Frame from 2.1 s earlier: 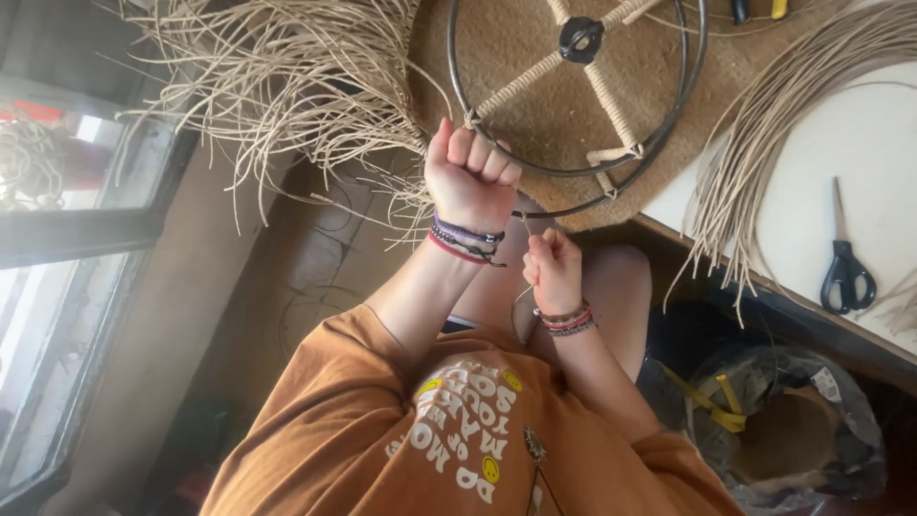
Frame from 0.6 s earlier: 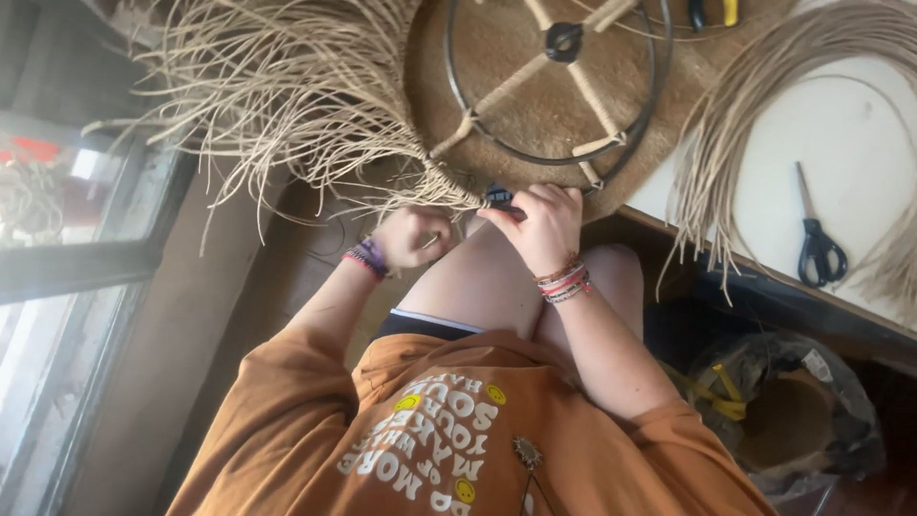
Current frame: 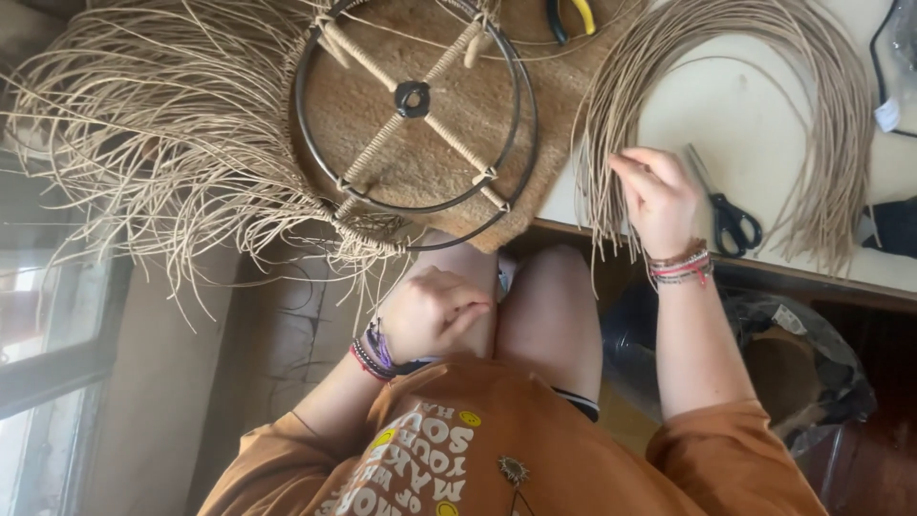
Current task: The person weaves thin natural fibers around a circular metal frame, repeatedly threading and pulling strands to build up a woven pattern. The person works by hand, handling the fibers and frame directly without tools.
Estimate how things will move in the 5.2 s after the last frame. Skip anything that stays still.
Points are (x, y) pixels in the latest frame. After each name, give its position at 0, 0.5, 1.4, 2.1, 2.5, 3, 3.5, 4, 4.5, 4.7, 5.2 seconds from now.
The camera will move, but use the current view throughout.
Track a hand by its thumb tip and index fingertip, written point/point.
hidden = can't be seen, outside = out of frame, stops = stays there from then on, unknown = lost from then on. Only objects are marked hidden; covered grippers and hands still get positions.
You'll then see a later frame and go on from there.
thin tan fiber strand: hidden (645, 170) (557, 345) (522, 357) (505, 349) (469, 295) (468, 285) (559, 294) (462, 223) (464, 232) (483, 261)
left hand: (486, 307)/(484, 304) (518, 289)/(527, 287) (403, 246)/(416, 268) (500, 302)/(517, 294) (492, 285)/(514, 282) (378, 214)/(399, 219) (384, 216)/(402, 214) (422, 320)/(458, 308) (450, 273)/(436, 227) (458, 250)/(447, 228) (484, 274)/(484, 275)
right hand: (624, 167)/(609, 163) (669, 135)/(653, 135) (592, 299)/(577, 310) (529, 330)/(515, 334) (512, 328)/(498, 337) (530, 326)/(516, 331) (523, 323)/(524, 341) (620, 265)/(603, 259) (460, 219)/(457, 214) (461, 231)/(455, 215) (492, 283)/(485, 266)

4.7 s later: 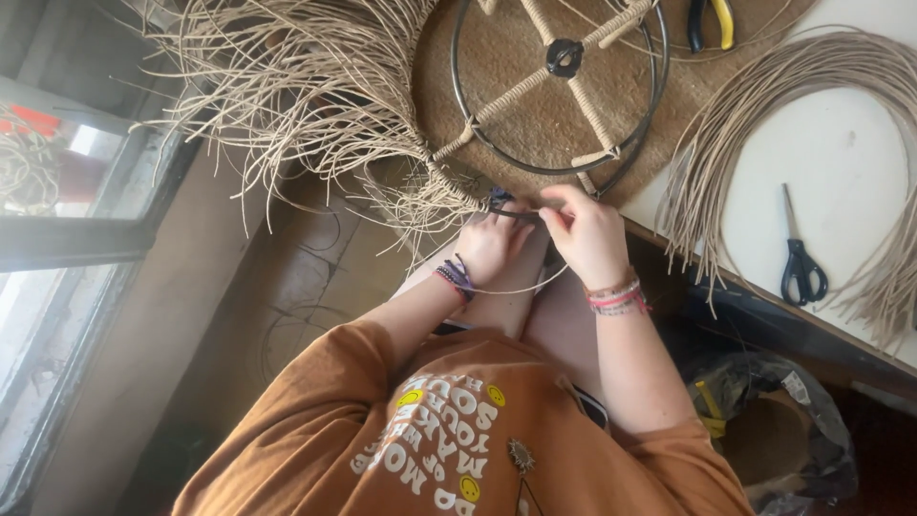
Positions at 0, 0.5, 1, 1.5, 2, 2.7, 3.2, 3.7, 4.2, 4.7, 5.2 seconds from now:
thin tan fiber strand: (542, 215) (561, 246) (549, 240) (542, 234) (516, 228) (515, 221) (513, 218) (500, 227) (509, 227) (515, 218) (513, 214)
left hand: (526, 232)/(521, 207) (564, 258)/(561, 259) (488, 162)/(518, 145) (476, 229)/(449, 223) (495, 220)/(517, 236) (455, 135)/(462, 186) (459, 137)/(463, 187) (473, 238)/(461, 270) (477, 239)/(472, 281) (444, 129)/(464, 181) (448, 120)/(459, 168)
right hand: (543, 213)/(542, 195) (559, 270)/(558, 252) (556, 249)/(553, 245) (559, 242)/(542, 244) (525, 243)/(517, 240) (520, 226)/(535, 252) (516, 229)/(529, 252) (537, 243)/(532, 230) (514, 238)/(509, 235) (514, 225)/(518, 253) (515, 223)/(519, 254)

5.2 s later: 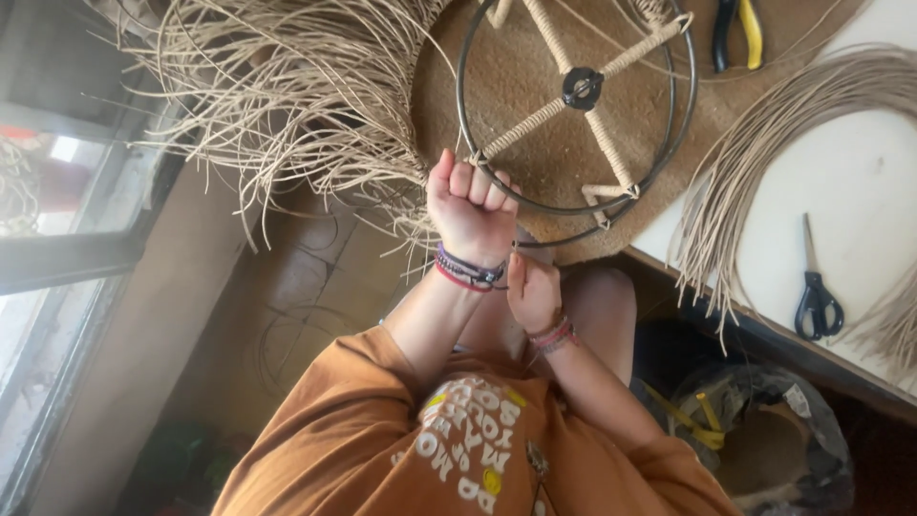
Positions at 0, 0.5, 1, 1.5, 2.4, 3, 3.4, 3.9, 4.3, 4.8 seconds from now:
thin tan fiber strand: (514, 248) (499, 264) (499, 284) (443, 257) hidden hidden hidden hidden hidden hidden
thin tan fiber strand: hidden hidden hidden hidden (846, 161) (701, 333) (621, 360) (560, 413) (598, 392) (554, 438)
left hand: (446, 153)/(457, 202) (468, 284)/(457, 319) (496, 283)/(471, 306) (438, 264)/(437, 264) (647, 310)/(653, 313) (637, 212)/(671, 201) (600, 370)/(576, 388) (568, 376)/(639, 352) (561, 199)/(598, 212) (622, 301)/(661, 306)
right hand: (516, 253)/(520, 284) (496, 336)/(505, 328) (495, 248)/(527, 246) (499, 259)/(515, 246) (850, 179)/(833, 173) (784, 329)/(763, 325) (679, 330)/(651, 342) (584, 419)/(565, 420) (610, 429)/(584, 431) (603, 357)/(586, 349)

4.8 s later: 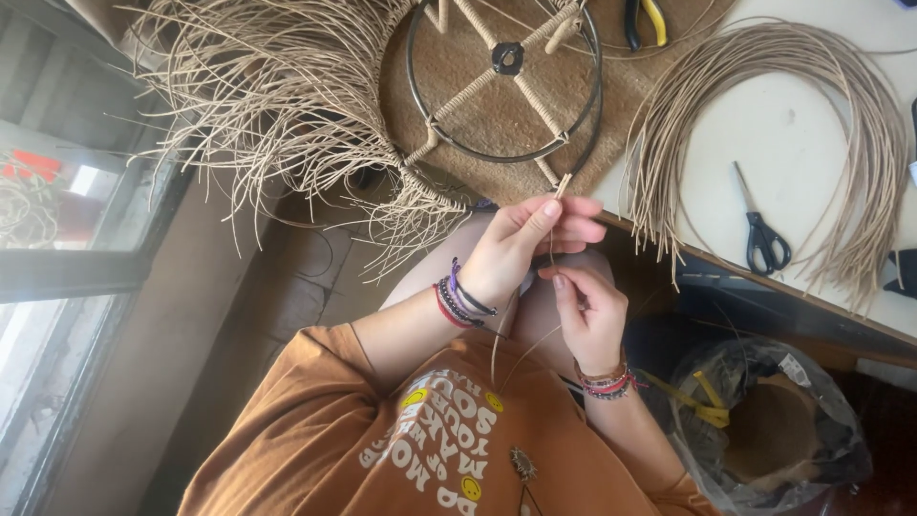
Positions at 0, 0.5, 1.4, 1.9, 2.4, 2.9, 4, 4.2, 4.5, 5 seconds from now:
thin tan fiber strand: (523, 344) (509, 238) (613, 316) (511, 205) (529, 234) (529, 224) (510, 232) (508, 229) (505, 235) (496, 221)
left hand: (558, 201)/(594, 207) (414, 99)/(434, 115) (310, 160)/(367, 166) (502, 255)/(488, 198) (533, 287)/(525, 289) (532, 198)/(531, 195) (493, 311)/(499, 311) (514, 277)/(513, 240) (511, 231)/(518, 223) (443, 152)/(448, 192)
right hand: (559, 270)/(545, 269) (573, 316)/(556, 317) (658, 311)/(639, 305) (506, 196)/(508, 195) (542, 244)/(522, 236) (538, 229)/(534, 221) (519, 242)/(507, 241) (515, 243)/(507, 240) (513, 233)/(502, 235) (508, 229)/(510, 247)

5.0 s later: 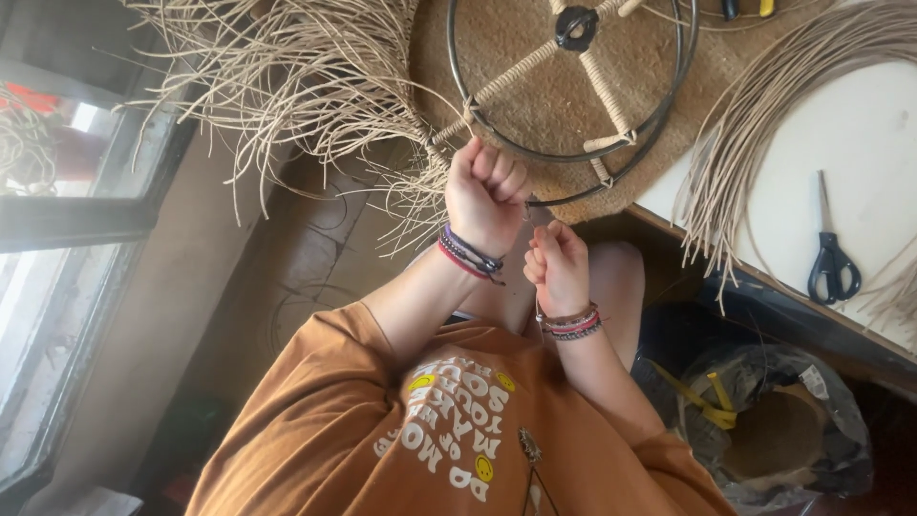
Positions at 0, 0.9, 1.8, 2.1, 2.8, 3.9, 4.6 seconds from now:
thin tan fiber strand: (527, 218) (516, 223) (475, 236) (526, 229) hidden hidden hidden
thin tan fiber strand: hidden hidden hidden hidden (752, 132) (697, 282) (673, 288)
left hand: (476, 137)/(477, 184) (506, 256)/(505, 296) (450, 228)/(460, 217) (515, 238)/(511, 237) (668, 260)/(657, 268) (663, 134)/(692, 137) (647, 304)/(654, 324)
right hand: (538, 225)/(538, 245) (509, 273)/(507, 296) (508, 217)/(519, 202) (730, 198)/(729, 190) (752, 140)/(741, 134) (796, 269)/(788, 268) (735, 269)/(703, 274)

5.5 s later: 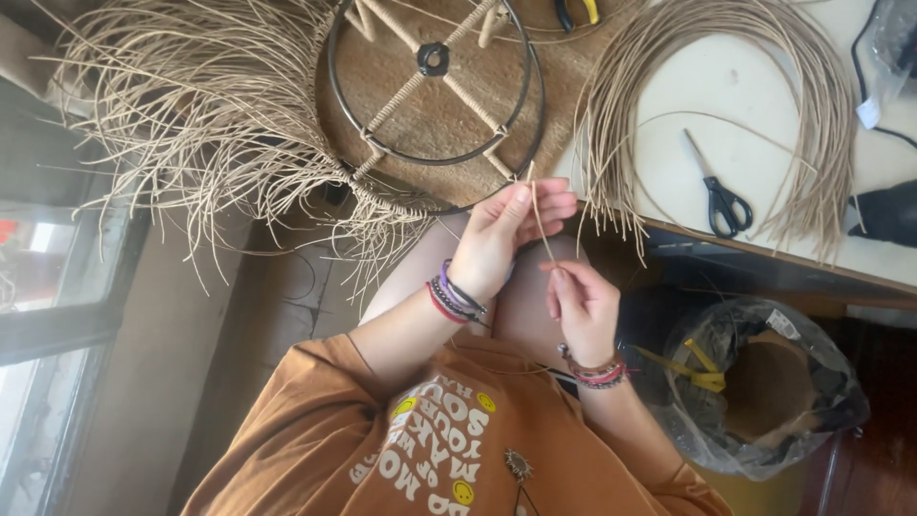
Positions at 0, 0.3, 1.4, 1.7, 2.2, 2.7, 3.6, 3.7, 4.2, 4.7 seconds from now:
thin tan fiber strand: (552, 261) (543, 256) (511, 244) (565, 301) (513, 222) (484, 203) (473, 231) (480, 227) (466, 228) (447, 223)
left hand: (528, 187)/(562, 182) (538, 199)/(574, 198) (387, 118)/(410, 129) (403, 183)/(458, 171) (432, 220)/(428, 217) (477, 224)/(471, 224) (470, 199)/(464, 191) (472, 233)/(472, 224) (447, 282)/(437, 247) (379, 173)/(390, 209)
right hand: (558, 269)/(541, 265) (545, 261)/(529, 258) (565, 302)/(562, 313) (599, 300)/(583, 293) (521, 204)/(513, 194) (475, 211)/(489, 171) (480, 236)/(482, 237) (496, 231)/(483, 239) (475, 236)/(464, 238) (463, 233)/(476, 250)

